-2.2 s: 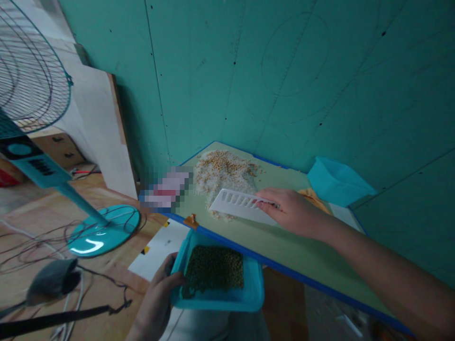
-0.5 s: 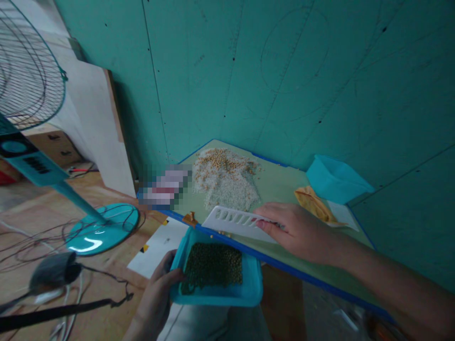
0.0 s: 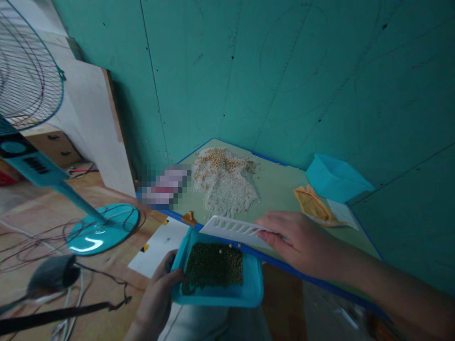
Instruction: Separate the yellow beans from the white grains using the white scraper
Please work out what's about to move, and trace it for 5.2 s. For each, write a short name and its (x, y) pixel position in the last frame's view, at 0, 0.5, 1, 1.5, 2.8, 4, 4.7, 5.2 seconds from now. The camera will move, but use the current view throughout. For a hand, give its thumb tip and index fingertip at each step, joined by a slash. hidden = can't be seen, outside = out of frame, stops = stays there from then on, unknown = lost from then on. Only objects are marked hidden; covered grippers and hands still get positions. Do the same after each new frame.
white slotted scraper: (238, 232) (262, 202) (275, 198) (275, 199) (274, 210) (272, 214) (267, 223) (263, 230)
right hand: (262, 235)/(256, 239) (280, 203)/(271, 200) (287, 192)/(280, 192) (285, 192)/(279, 192) (286, 205)/(280, 207) (285, 211)/(280, 213) (283, 220)/(275, 220) (284, 230)/(275, 231)

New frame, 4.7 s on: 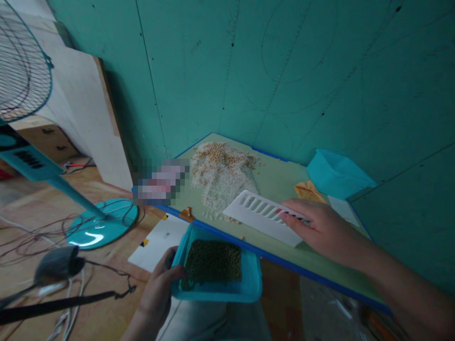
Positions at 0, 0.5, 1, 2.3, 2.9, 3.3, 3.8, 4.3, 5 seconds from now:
white slotted scraper: (264, 218) (261, 225) (261, 230) (254, 226) (239, 240) (239, 228) (259, 191) (268, 180) (234, 188)
blue plastic tray with beans: (217, 266) (218, 267) (218, 267) (225, 273) (220, 270) (216, 268) stops
pile of white grains and yellow beans: (223, 175) (222, 176) (222, 176) (222, 176) (222, 176) (219, 174) (221, 168) stops
right hand: (282, 215)/(273, 215) (282, 225)/(273, 226) (285, 231)/(276, 233) (280, 235)/(271, 235) (269, 251)/(259, 252) (265, 241)/(253, 240) (280, 195)/(269, 191) (287, 174)/(283, 173) (255, 185)/(251, 183)

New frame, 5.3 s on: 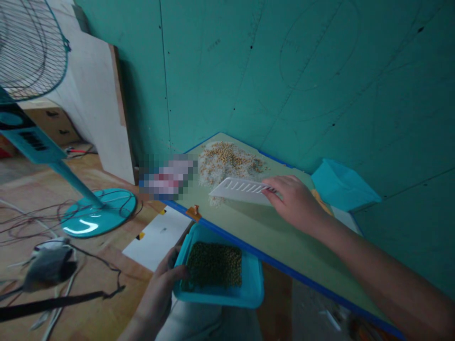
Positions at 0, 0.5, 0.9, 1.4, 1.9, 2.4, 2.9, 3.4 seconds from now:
white slotted scraper: (243, 191) (240, 199) (239, 208) (243, 223) (251, 211) (206, 233) (236, 209) (277, 193)
blue plastic tray with beans: (218, 269) (218, 269) (218, 268) (218, 268) (219, 268) (204, 276) (219, 268) (220, 270)
right hand: (264, 190)/(260, 187) (264, 198)/(260, 195) (266, 207)/(263, 206) (275, 224)/(270, 224) (279, 219)/(275, 219) (221, 267)/(208, 245) (249, 232)/(237, 218) (289, 202)/(283, 194)

